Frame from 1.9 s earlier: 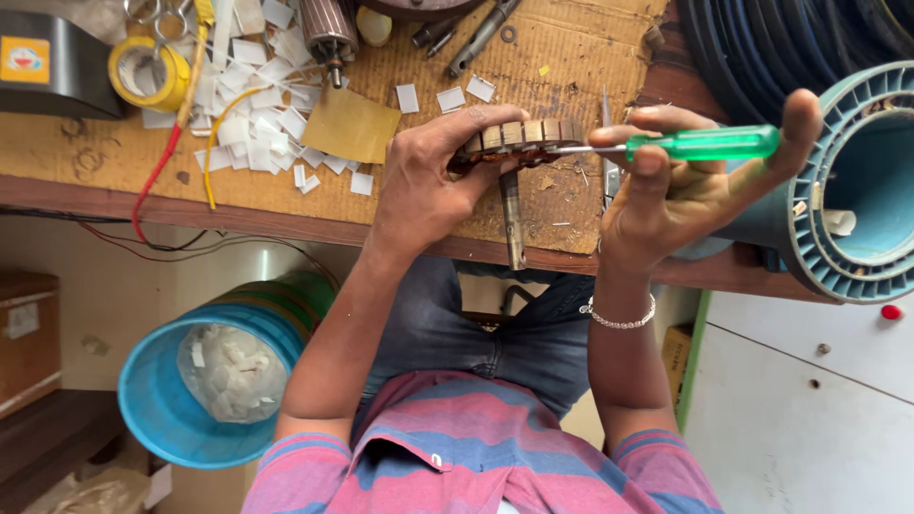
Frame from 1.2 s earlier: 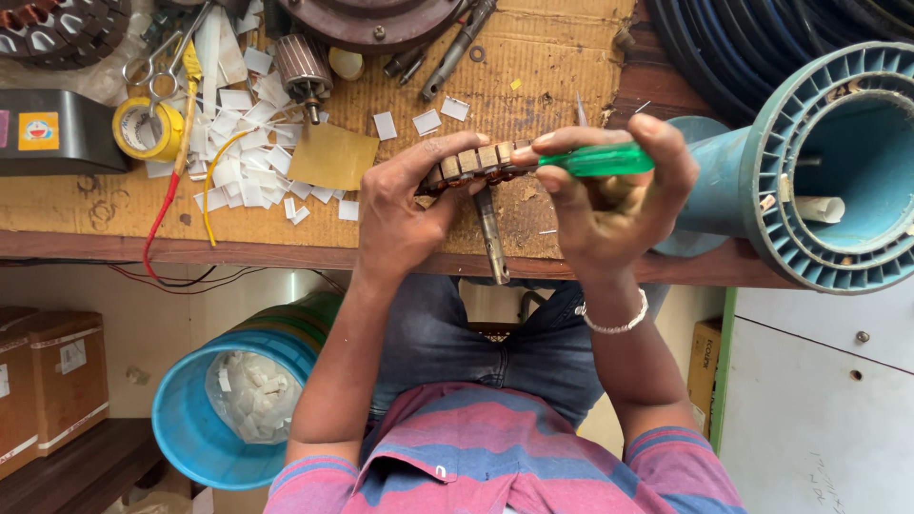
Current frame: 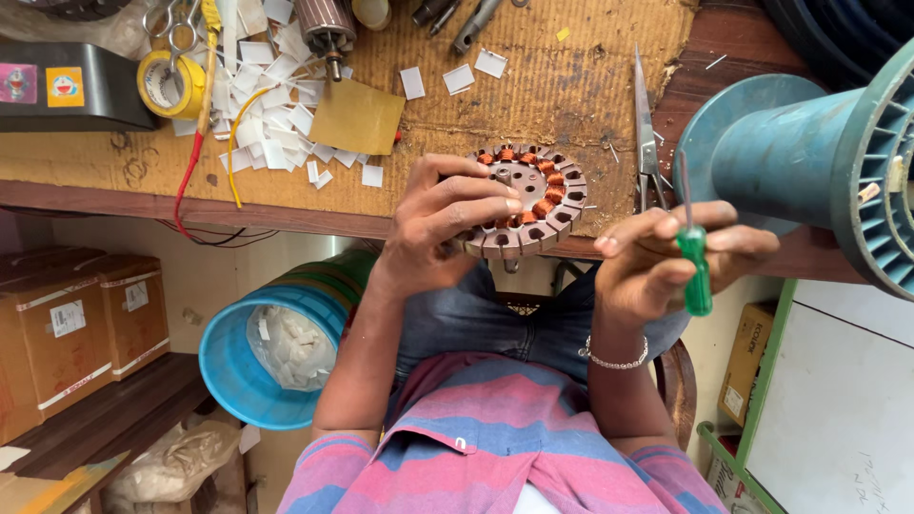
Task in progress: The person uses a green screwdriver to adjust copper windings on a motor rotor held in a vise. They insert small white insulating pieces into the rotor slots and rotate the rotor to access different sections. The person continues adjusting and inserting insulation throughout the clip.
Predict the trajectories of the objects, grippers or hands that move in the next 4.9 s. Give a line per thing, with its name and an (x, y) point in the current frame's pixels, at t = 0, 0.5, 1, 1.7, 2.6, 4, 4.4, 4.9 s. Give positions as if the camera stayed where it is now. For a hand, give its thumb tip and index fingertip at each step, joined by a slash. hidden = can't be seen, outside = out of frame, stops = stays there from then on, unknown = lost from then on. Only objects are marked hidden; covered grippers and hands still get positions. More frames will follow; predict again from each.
motor rotor with copper windings: (520, 197) (513, 197) (536, 196) (524, 175) (550, 205) (568, 204) (567, 219) (570, 218)
green screwdriver: (693, 246) (630, 167) (627, 189) (577, 244) (564, 273) (545, 261) (547, 252) (545, 253)
left hand: (505, 237)/(516, 200) (520, 240)/(508, 206) (528, 248)/(567, 184) (515, 196)/(517, 143) (527, 223)/(568, 172) (548, 237)/(586, 208) (558, 257)/(599, 224) (542, 253)/(596, 222)
right hand: (679, 266)/(715, 228) (612, 193)/(666, 137) (618, 193)/(672, 152) (581, 255)/(582, 222) (562, 246)/(547, 222) (560, 253)/(546, 244) (559, 257)/(542, 254) (560, 260)/(547, 248)

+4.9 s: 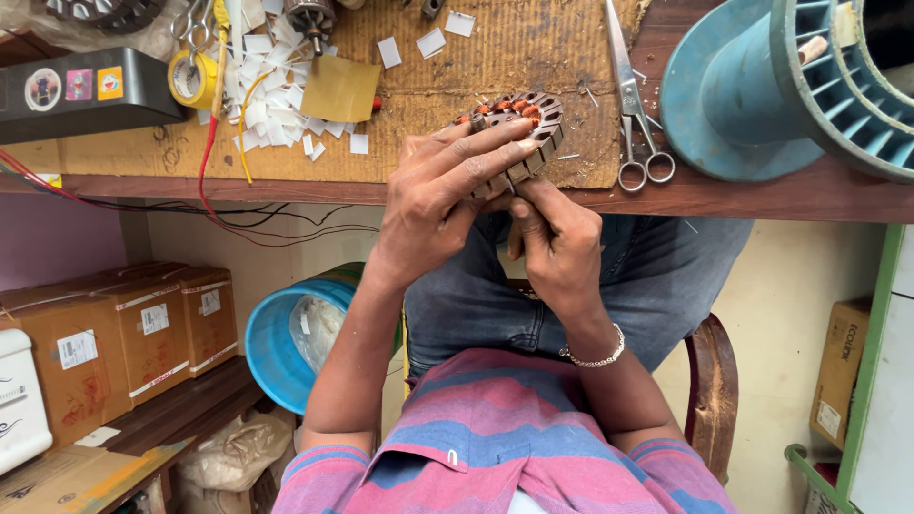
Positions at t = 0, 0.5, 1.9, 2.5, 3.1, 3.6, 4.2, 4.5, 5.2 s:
motor rotor with copper windings: (507, 143) (496, 156) (472, 155) (473, 160) (478, 140) (450, 68) (468, 85) (471, 91) (472, 67)
green screwdriver: (517, 203) hidden (560, 16) stops
small white insulating piece: hidden hidden hidden hidden outside (632, 78) (540, 115) (493, 134) (513, 74)
left hand: (490, 186)/(527, 140) (489, 200)/(534, 173) (487, 199)/(475, 128) (499, 216)/(463, 115) (492, 175)/(434, 64) (455, 100)/outside (470, 117)/(458, 41) (462, 114)/(470, 21) (483, 78)/(474, 32)
right hand: (514, 195)/(504, 188) (548, 207)/(548, 209) (533, 191)/(533, 168) (528, 203)/(514, 170) outside (654, 86)/(636, 67) (494, 125)/(509, 118) (495, 128)/(510, 120) (513, 65)/(536, 62)

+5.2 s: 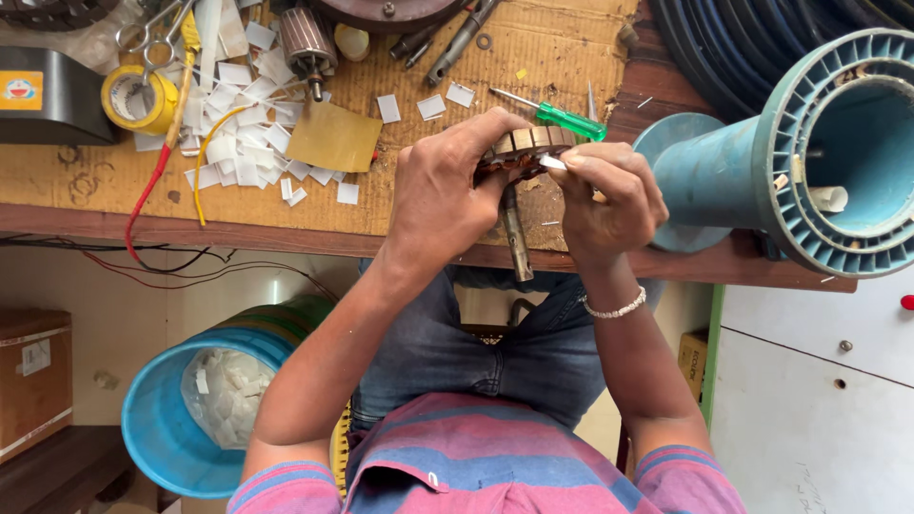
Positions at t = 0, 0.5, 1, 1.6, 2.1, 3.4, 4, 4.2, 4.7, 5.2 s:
small white insulating piece: (553, 163) (537, 165) (536, 171) (544, 173) (538, 170) (531, 171) (532, 169) (530, 172) hidden hidden
left hand: (522, 161)/(528, 125) (519, 163)/(524, 128) (523, 180)/(547, 117) (528, 184)/(527, 148) (530, 185)/(522, 145) (519, 176)/(515, 144) (514, 180)/(509, 134) (513, 182)/(511, 133) (502, 176)/(503, 156) (505, 175)/(502, 153)
right hand: (551, 155)/(576, 158) (550, 158)/(549, 159) (539, 172)/(556, 165) (563, 177)/(559, 171) (569, 196)/(552, 169) (541, 173)/(552, 161) (566, 207)/(544, 171) (561, 205)/(541, 176) (560, 201)/(541, 177) (557, 193)/(544, 175)

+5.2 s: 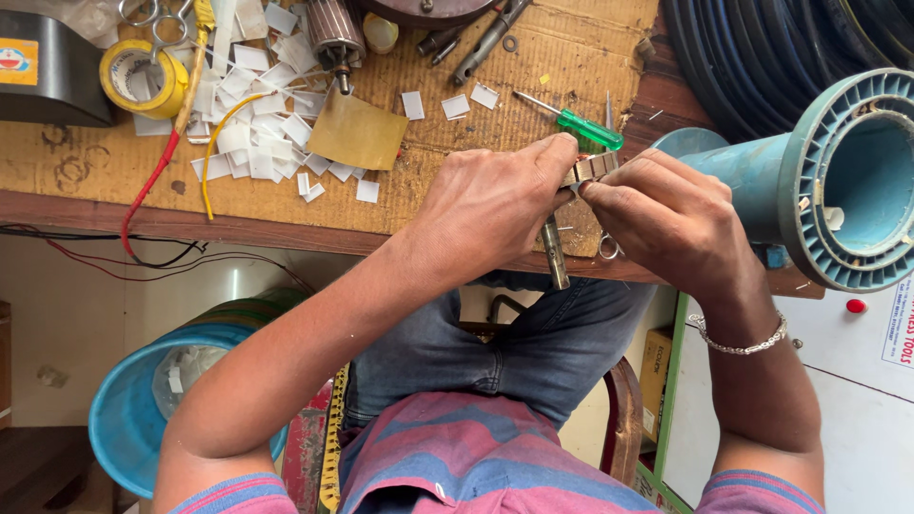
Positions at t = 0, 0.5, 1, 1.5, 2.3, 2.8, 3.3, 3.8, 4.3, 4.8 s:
motor rotor with copper windings: (571, 174) (576, 173) (572, 174) (569, 173) (540, 226) (547, 226) (540, 233) (534, 237) (539, 231) (559, 165)
left hand: (546, 188)/(548, 166) (553, 186)/(547, 166) (563, 198)/(548, 165) (565, 197)/(553, 159) (529, 248)/(563, 196) (555, 267)/(544, 218) (547, 272)/(551, 244) (544, 266)/(545, 250) (548, 262)/(547, 244) (551, 182)/(556, 126)
right hand: (598, 209)/(591, 191) (594, 201)/(590, 190) (593, 205)/(582, 189) (599, 213)/(586, 184) (554, 240)/(571, 187) (559, 241)/(569, 205) (554, 280)/(565, 233) (548, 255)/(561, 236) (555, 246)/(571, 229) (579, 185)/(601, 157)

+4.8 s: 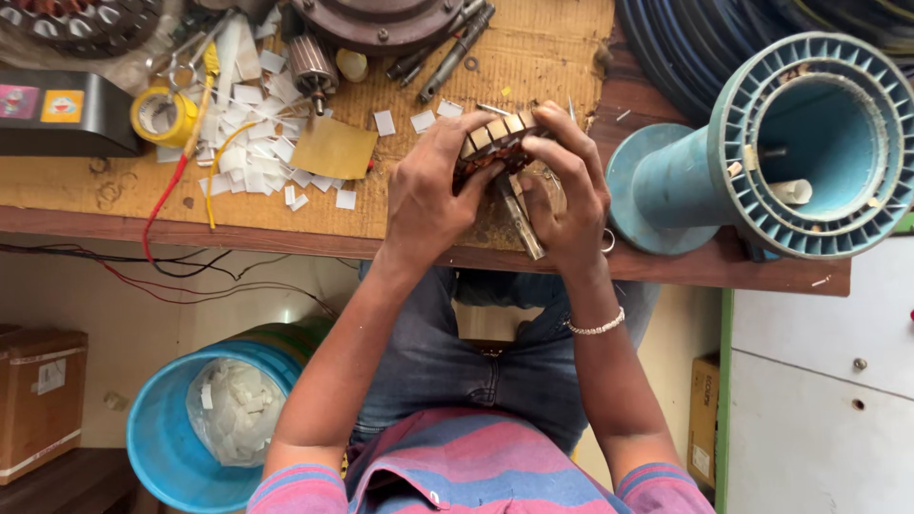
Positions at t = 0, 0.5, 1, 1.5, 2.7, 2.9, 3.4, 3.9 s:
motor rotor with copper windings: (497, 147) (497, 146) (516, 156) (512, 166) (493, 172) (495, 176) (483, 178) (481, 180)
green screwdriver: (517, 116) (517, 116) (517, 116) (540, 125) (640, 204) (592, 230) (567, 187) (538, 170)
left hand: (497, 165)/(485, 112) (491, 161)/(484, 117) (509, 175)/(513, 127) (508, 187)/(514, 123) (491, 188)/(495, 144) (493, 205)/(503, 135) (496, 198)/(493, 157) (496, 201)/(493, 152)
right hand: (519, 165)/(530, 135) (538, 176)/(517, 137) (582, 157)/(567, 135) (568, 140)/(570, 119) (660, 214)/(727, 192) (610, 230)/(690, 195) (569, 187)/(656, 153) (539, 177)/(595, 126)

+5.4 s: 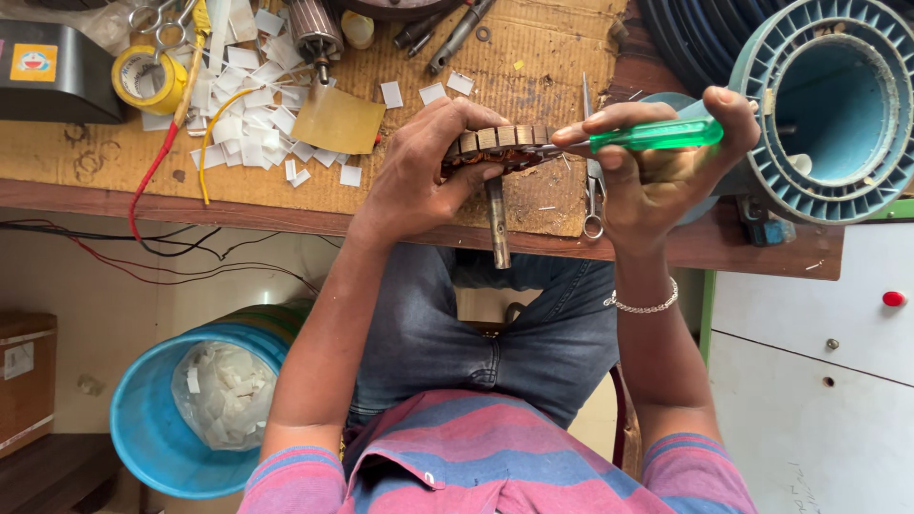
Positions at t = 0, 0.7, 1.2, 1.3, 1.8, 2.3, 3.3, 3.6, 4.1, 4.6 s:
motor rotor with copper windings: (500, 148) (498, 149) (507, 140) (510, 143) (534, 162) (503, 153) stops
green screwdriver: (628, 138) (566, 164) (612, 157) (659, 123) (506, 94) (506, 94) (506, 94) hidden hidden hidden
long steel scissors: (593, 168) (593, 168) (593, 168) (593, 168) (589, 174) (597, 187) (546, 308) (516, 329) (514, 344) (519, 332)
small white insulating piece: (350, 174) (350, 174) (350, 174) (350, 174) (350, 174) (346, 187) (509, 316) (504, 312) (522, 324) (521, 298)
left hand: (498, 168)/(494, 128) (510, 160)/(515, 114) (508, 150)/(510, 111) (507, 155)/(520, 117) (508, 174)/(542, 128) (372, 240)/(343, 194) (492, 316)/(499, 293) (495, 308)/(497, 299) (515, 320)/(515, 310) (515, 296)/(512, 284)
right hand: (605, 152)/(704, 98) (540, 162)/(597, 137) (588, 151)/(623, 121) (616, 127)/(643, 95) (596, 189)/(601, 171) (615, 247)/(625, 229) (501, 349)/(510, 308) (512, 394)/(496, 347) (524, 423)/(494, 378) (521, 405)/(496, 363)

